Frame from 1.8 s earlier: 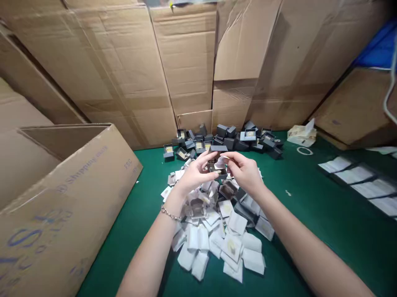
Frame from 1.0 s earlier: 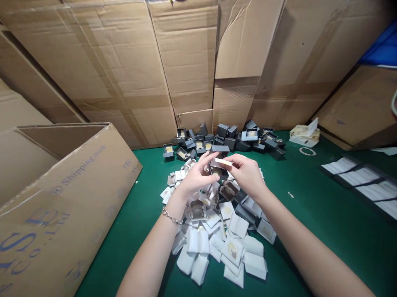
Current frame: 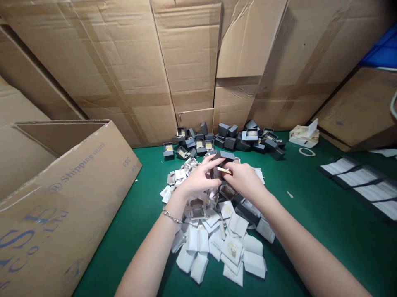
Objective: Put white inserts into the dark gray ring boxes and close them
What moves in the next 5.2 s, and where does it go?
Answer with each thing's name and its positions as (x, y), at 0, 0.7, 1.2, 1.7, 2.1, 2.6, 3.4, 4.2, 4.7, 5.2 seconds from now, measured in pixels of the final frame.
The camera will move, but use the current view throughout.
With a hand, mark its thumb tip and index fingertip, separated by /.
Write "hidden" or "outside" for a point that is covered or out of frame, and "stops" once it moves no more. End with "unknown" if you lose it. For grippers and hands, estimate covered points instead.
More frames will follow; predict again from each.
dark gray ring box: (223, 163) (226, 162) (230, 165) (230, 162) (219, 170) (217, 173) (216, 174) (216, 175) (215, 169) (219, 168)
flat white lid insert: (223, 170) hidden hidden (228, 172) (220, 181) (219, 183) (218, 186) (219, 180) (219, 177) (219, 177)
left hand: (219, 183)/(225, 159) (221, 183)/(230, 159) (224, 184)/(236, 165) (217, 161)/(214, 153) (221, 173)/(220, 163) (220, 175)/(218, 160) (219, 169)/(217, 165) (220, 169)/(221, 156) (217, 168)/(214, 161) (219, 164)/(219, 159)
right hand: (226, 172)/(223, 176) (226, 168)/(231, 172) (218, 167)/(216, 169) (221, 168)/(217, 167) (215, 177)/(212, 166) (218, 186)/(213, 165) (217, 184)/(214, 163) (214, 179)/(207, 166) (239, 162)/(234, 169) (233, 163)/(229, 167)

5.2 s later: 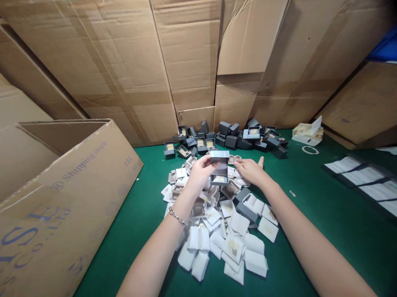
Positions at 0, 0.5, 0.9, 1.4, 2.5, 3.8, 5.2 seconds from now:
dark gray ring box: (220, 167) (216, 167) (216, 166) (208, 165) (214, 170) (228, 179) (219, 155)
flat white lid insert: (220, 176) (217, 173) (217, 171) (209, 173) (212, 180) (230, 178) hidden
white ring cushion insert: (234, 161) (234, 160) (234, 160) (235, 153) (224, 153) (238, 145) (239, 144)
left hand: (220, 162)/(220, 157) (220, 163)/(218, 164) (219, 165)/(218, 164) (212, 161)/(209, 162) (219, 163)/(219, 163) (225, 169)/(227, 171) (223, 162)/(219, 158)
right hand: (235, 162)/(231, 166) (237, 162)/(233, 171) (236, 162)/(235, 171) (241, 151)/(235, 158) (227, 162)/(223, 145) (235, 151)/(236, 139) (233, 150)/(231, 147)

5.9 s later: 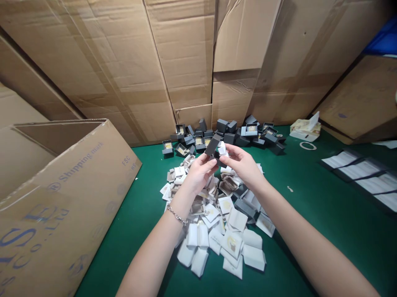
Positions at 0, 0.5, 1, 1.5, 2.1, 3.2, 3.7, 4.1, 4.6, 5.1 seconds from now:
dark gray ring box: (215, 152) (218, 154) (221, 155) (222, 155) (222, 156) (212, 153) (215, 152) (214, 150) (206, 157) (221, 169)
white ring cushion insert: (222, 149) (222, 153) (221, 160) (223, 159) hidden (209, 150) (214, 148) (211, 146) hidden hidden
left hand: (219, 160)/(217, 154) (219, 161)/(219, 158) (217, 160)/(221, 159) (219, 161)/(222, 157) (218, 160)/(220, 156) (204, 153)/(206, 156) (208, 154)/(213, 157) (205, 153)/(212, 153) (217, 163)/(215, 157) (224, 165)/(218, 148)
right hand: (219, 157)/(220, 146) (229, 152)/(226, 149) (223, 159)/(221, 160) (223, 159)/(223, 160) (220, 161)/(217, 163) (212, 172)/(204, 157) (224, 166)/(210, 158) (225, 164)/(216, 151) (230, 161)/(215, 157) (224, 161)/(218, 154)

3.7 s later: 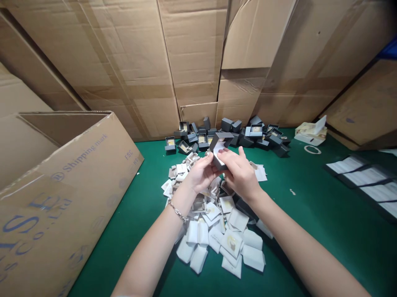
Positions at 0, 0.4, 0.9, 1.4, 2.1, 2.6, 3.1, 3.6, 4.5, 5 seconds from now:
dark gray ring box: (220, 150) (219, 148) (210, 155) (226, 168) (225, 168) (227, 168) (222, 163) (219, 162) (229, 171) (228, 168)
left hand: (213, 152)/(217, 155) (210, 151)/(217, 151) (221, 162)/(220, 155) (229, 164)/(224, 146) (228, 165)/(221, 144) (233, 168)/(222, 142) (231, 166)/(223, 144) (230, 164)/(222, 149) (232, 171)/(219, 143) (236, 168)/(223, 144)
right hand: (228, 165)/(215, 156) (229, 162)/(222, 149) (234, 160)/(219, 155) (230, 159)/(224, 152) (229, 160)/(223, 152) (233, 156)/(227, 157) (230, 158)/(223, 153) (229, 155)/(227, 158) (234, 158)/(230, 162) (236, 155)/(233, 160)

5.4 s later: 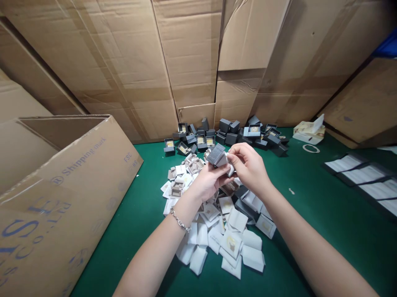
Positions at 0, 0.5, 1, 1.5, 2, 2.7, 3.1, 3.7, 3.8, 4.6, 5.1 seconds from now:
dark gray ring box: (218, 158) (216, 160) (219, 168) (222, 169) (222, 168) (222, 166) (218, 161) (216, 161) (216, 161) (202, 155) (193, 154)
flat white lid insert: hidden hidden hidden hidden hidden hidden hidden hidden hidden (210, 163) (202, 159)
left hand: (233, 166)/(228, 159) (232, 163)/(226, 161) (227, 168)/(215, 148) (224, 166)/(214, 149) (225, 167)/(213, 148) (225, 168)/(220, 151) (227, 160)/(224, 156) (223, 157)/(224, 159) (224, 157)/(224, 158) (211, 150)/(210, 154) (202, 147)/(200, 150)
right hand: (229, 154)/(231, 161) (229, 157)/(227, 159) (230, 161)/(221, 160) (228, 159)/(225, 161) (233, 163)/(220, 157) (231, 156)/(224, 160) (226, 156)/(226, 154) (222, 158)/(213, 158) (222, 157)/(213, 156) (234, 151)/(228, 151) (233, 171)/(233, 170)

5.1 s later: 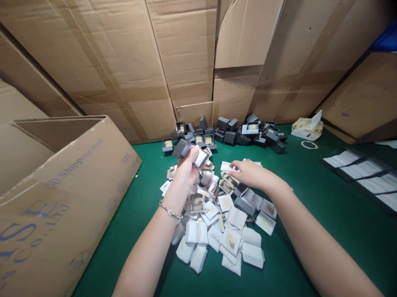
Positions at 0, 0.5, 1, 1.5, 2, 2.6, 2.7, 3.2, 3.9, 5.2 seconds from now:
dark gray ring box: (191, 153) (193, 154) (204, 157) (213, 159) (209, 158) (210, 165) (210, 166) (213, 167) (210, 152) (222, 163)
flat white lid insert: (200, 158) (203, 160) (209, 165) (216, 170) hidden hidden hidden hidden (213, 158) hidden
white ring cushion insert: hidden hidden hidden (212, 156) hidden hidden hidden hidden (207, 149) hidden
white folded insert: hidden hidden hidden (226, 177) (238, 158) (237, 174) (237, 174) (236, 176) (229, 151) (220, 158)
left hand: (200, 146)/(198, 149) (204, 148)/(200, 151) (217, 159)/(212, 158) (224, 164)/(219, 164) (215, 154)/(208, 139) (214, 157)/(200, 144) (214, 158)/(200, 145) (216, 160)/(202, 146) (221, 159)/(212, 152) (229, 167)/(227, 164)
right hand: (232, 169)/(232, 169) (222, 215)/(212, 212) (221, 206)/(220, 214) (228, 180)/(232, 186) (241, 160)/(231, 155) (225, 172)/(210, 153) (225, 173)/(210, 153) (223, 174)/(208, 156) (229, 150)/(229, 147) (227, 155)/(223, 158)

